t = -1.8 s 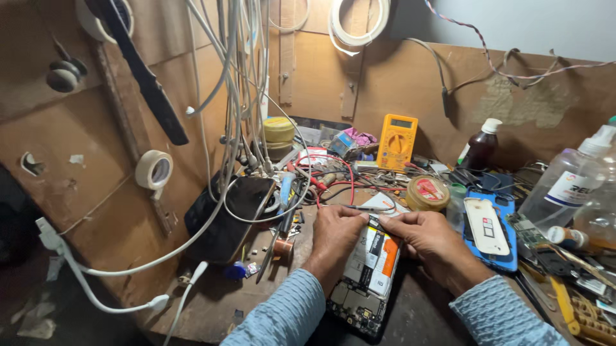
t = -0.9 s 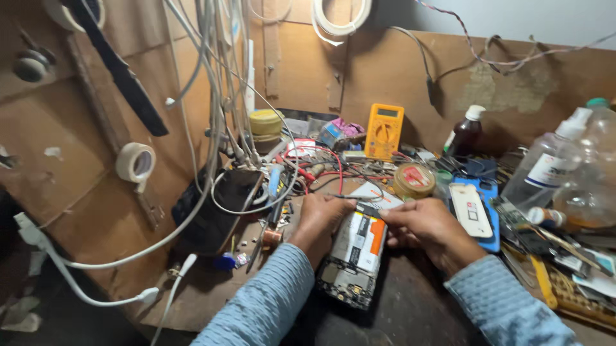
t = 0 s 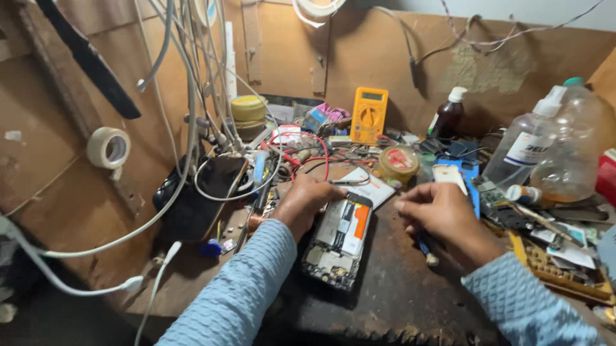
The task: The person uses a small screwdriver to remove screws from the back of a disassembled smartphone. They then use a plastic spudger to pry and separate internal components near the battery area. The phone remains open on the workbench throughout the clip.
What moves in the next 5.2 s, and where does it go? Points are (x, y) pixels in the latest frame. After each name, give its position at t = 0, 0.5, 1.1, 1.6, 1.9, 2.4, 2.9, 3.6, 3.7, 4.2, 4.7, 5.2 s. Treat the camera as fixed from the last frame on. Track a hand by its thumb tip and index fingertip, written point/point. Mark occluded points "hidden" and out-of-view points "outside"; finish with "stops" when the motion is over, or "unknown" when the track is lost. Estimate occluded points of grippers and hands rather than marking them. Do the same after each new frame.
slim dark blue screwdriver: hidden hidden hidden hidden hidden hidden hidden (432, 227) (432, 227) (432, 227) (417, 202) (398, 173)
right hand: (396, 202)/(396, 204) (383, 220)/(387, 213) (384, 213)/(394, 212) (356, 196)/(361, 194) (355, 198)/(359, 196) (354, 197)/(359, 195) (358, 193)/(358, 195) (415, 184)/(416, 183) (435, 192)/(440, 193) (438, 237)/(446, 230) (446, 224)/(459, 220) (398, 172)/(417, 138)

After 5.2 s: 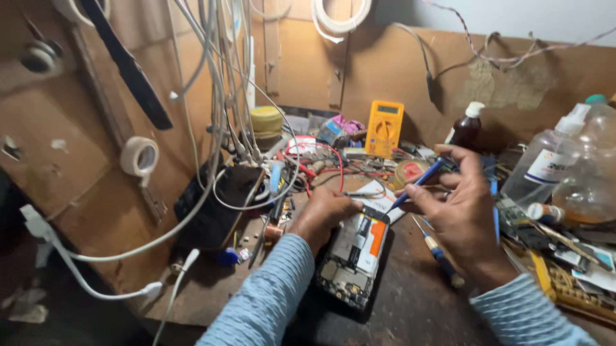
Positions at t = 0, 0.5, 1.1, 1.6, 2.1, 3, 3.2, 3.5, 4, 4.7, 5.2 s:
slim dark blue screwdriver: (414, 186) (399, 185) (397, 185) (397, 186) (385, 185) (387, 181) (385, 182) (386, 182) (385, 185) (389, 184) (434, 222)
right hand: (414, 186)/(434, 152) (395, 187)/(410, 157) (392, 189)/(408, 158) (387, 189)/(404, 161) (376, 186)/(389, 172) (374, 184)/(391, 170) (374, 189)/(384, 171) (374, 191)/(384, 173) (366, 183)/(387, 170) (374, 182)/(395, 169) (422, 228)/(431, 231)

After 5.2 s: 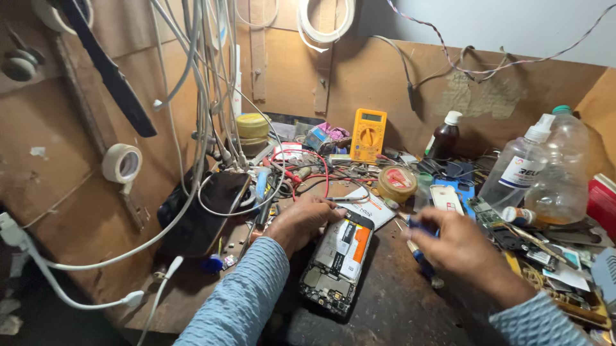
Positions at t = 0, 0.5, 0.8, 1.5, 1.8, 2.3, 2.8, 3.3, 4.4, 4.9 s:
slim dark blue screwdriver: (417, 226) (412, 223) (412, 222) (409, 228) (405, 227) (390, 201) (364, 198) stops
right hand: (405, 232)/(414, 236) (402, 231)/(410, 224) (397, 231)/(406, 228) (394, 240)/(405, 235) (398, 236)/(404, 220) (379, 207)/(386, 208) (354, 206)/(355, 205) (349, 208)/(353, 206) stops

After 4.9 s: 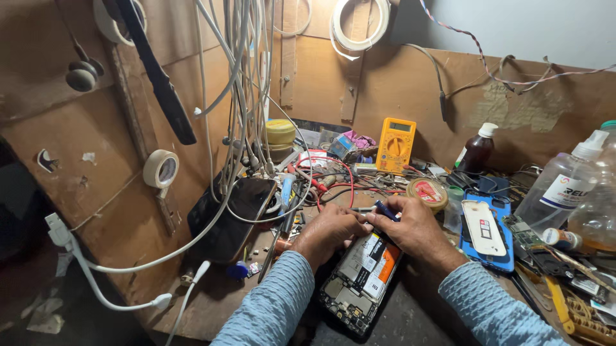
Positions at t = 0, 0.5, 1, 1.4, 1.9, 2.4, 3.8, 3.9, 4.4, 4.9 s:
slim dark blue screwdriver: (385, 210) (407, 182) (401, 200) (399, 202) (399, 203) (390, 199) (391, 196) stops
right hand: (371, 218)/(378, 218) (394, 194)/(401, 188) (401, 191)/(410, 178) (397, 194)/(405, 183) (399, 194)/(406, 185) (383, 196)/(393, 185) (377, 190)/(400, 179) (379, 197)/(393, 182) (378, 195)/(391, 182) (371, 197)/(390, 181)

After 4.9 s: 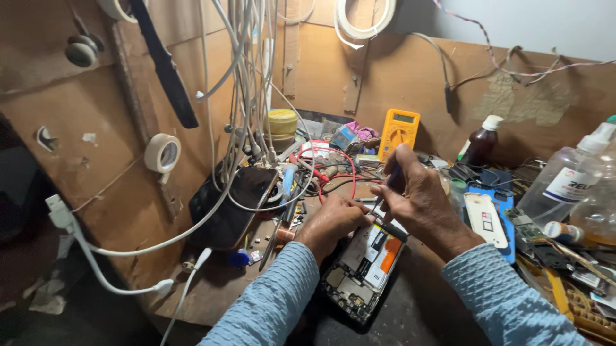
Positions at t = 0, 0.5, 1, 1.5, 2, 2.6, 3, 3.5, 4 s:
slim dark blue screwdriver: (389, 186) (392, 185) (395, 187) (446, 217) (431, 226) (434, 226) (431, 226) (397, 200) (396, 204)
right hand: (373, 189)/(392, 173) (378, 189)/(393, 171) (377, 185)/(401, 172) (437, 223)/(440, 218) (412, 238)/(433, 234) (417, 241)/(440, 243) (423, 241)/(439, 240) (385, 209)/(384, 208) (382, 213)/(379, 216)

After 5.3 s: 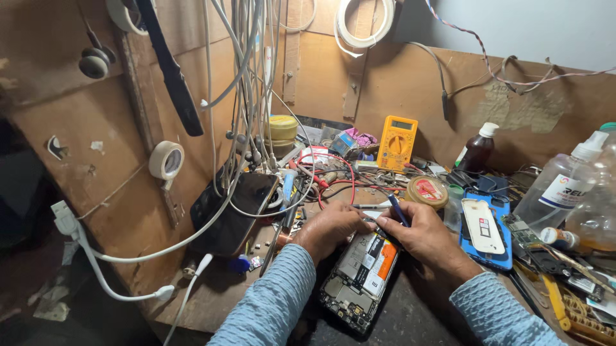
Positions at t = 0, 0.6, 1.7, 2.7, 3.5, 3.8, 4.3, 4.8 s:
slim dark blue screwdriver: (398, 210) (425, 201) (415, 210) (406, 200) stops
right hand: (379, 220)/(377, 221) (415, 200)/(414, 191) (409, 208)/(419, 187) (394, 199)/(414, 189) (389, 196)/(411, 186) (391, 199)/(410, 187) (388, 200)/(410, 188) (386, 202)/(406, 186)

